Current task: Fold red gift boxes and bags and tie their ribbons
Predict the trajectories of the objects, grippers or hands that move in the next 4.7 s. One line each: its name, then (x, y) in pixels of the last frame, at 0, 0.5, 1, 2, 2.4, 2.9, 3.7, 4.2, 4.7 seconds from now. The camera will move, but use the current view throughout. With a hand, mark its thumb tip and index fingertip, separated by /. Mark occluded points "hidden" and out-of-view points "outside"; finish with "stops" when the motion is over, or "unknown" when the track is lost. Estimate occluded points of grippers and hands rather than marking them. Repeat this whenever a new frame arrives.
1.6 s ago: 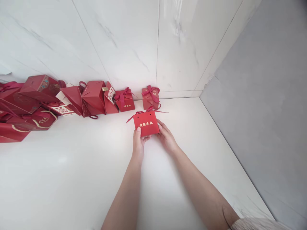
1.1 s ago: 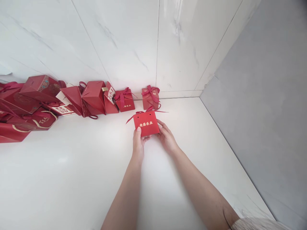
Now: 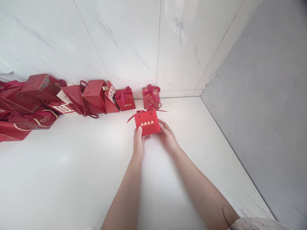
small red gift box with gold lettering and ribbon bow: (147, 123) (154, 127) (156, 129) (156, 129) (156, 129) (156, 128) stops
left hand: (141, 126)/(145, 122) (145, 131)/(144, 122) (138, 129)/(147, 122) (147, 129)/(148, 123) (146, 129)/(148, 123) (145, 128)/(148, 122) (145, 127)/(151, 122) (144, 127)/(149, 122) (144, 127)/(148, 123)
right hand: (160, 124)/(158, 120) (167, 128)/(168, 127) (168, 127)/(166, 128) unknown

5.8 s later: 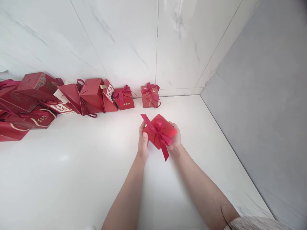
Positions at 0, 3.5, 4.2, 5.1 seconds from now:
red double-happiness gift box with bow and cord handles: (150, 96) (150, 96) (150, 96) (143, 118)
left hand: (145, 131)/(146, 119) outside (150, 111)/(138, 99) (144, 130)/(127, 105)

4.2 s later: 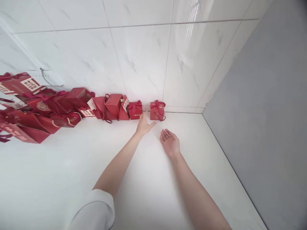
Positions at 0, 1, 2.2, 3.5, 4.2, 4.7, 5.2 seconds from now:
red double-happiness gift box with bow and cord handles: (157, 111) (151, 127) (145, 147) (147, 147) (150, 148) (149, 146) (142, 143)
left hand: (157, 122)/(148, 111) (150, 137)/(139, 115) (133, 142)/(134, 148) (135, 148)/(140, 136) (151, 160)/(139, 138) (149, 158)/(136, 135) (144, 151)/(135, 135)
right hand: (169, 132)/(167, 130) (174, 129)/(172, 128) (152, 145)/(151, 132) (154, 141)/(151, 140) (158, 138)/(150, 136) (157, 138)/(151, 135) (153, 151)/(149, 132)

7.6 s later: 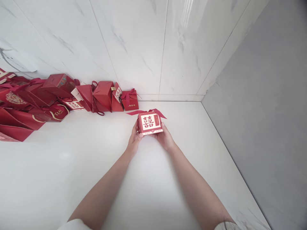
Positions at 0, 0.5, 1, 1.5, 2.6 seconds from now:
red double-happiness gift box with bow and cord handles: (150, 122) (148, 126) (143, 127) stops

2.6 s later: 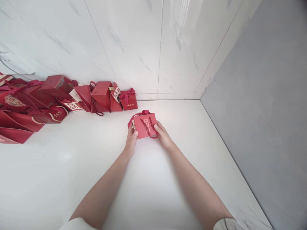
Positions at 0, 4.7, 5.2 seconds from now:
left hand: (137, 130)/(136, 119) (148, 136)/(139, 116) (148, 136)/(139, 116)

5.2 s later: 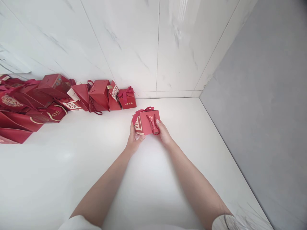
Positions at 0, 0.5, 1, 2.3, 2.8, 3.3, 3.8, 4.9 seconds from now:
red double-happiness gift box with bow and cord handles: (146, 122) (146, 120) (139, 121) (139, 123) (138, 123) (140, 123) (141, 123) (143, 123)
left hand: (146, 134)/(137, 115) (138, 130)/(136, 118) (140, 131)/(130, 119) (131, 126)/(137, 122) (130, 125)/(137, 122) (131, 125)/(137, 121) (132, 126)/(137, 121) (135, 126)/(138, 120)

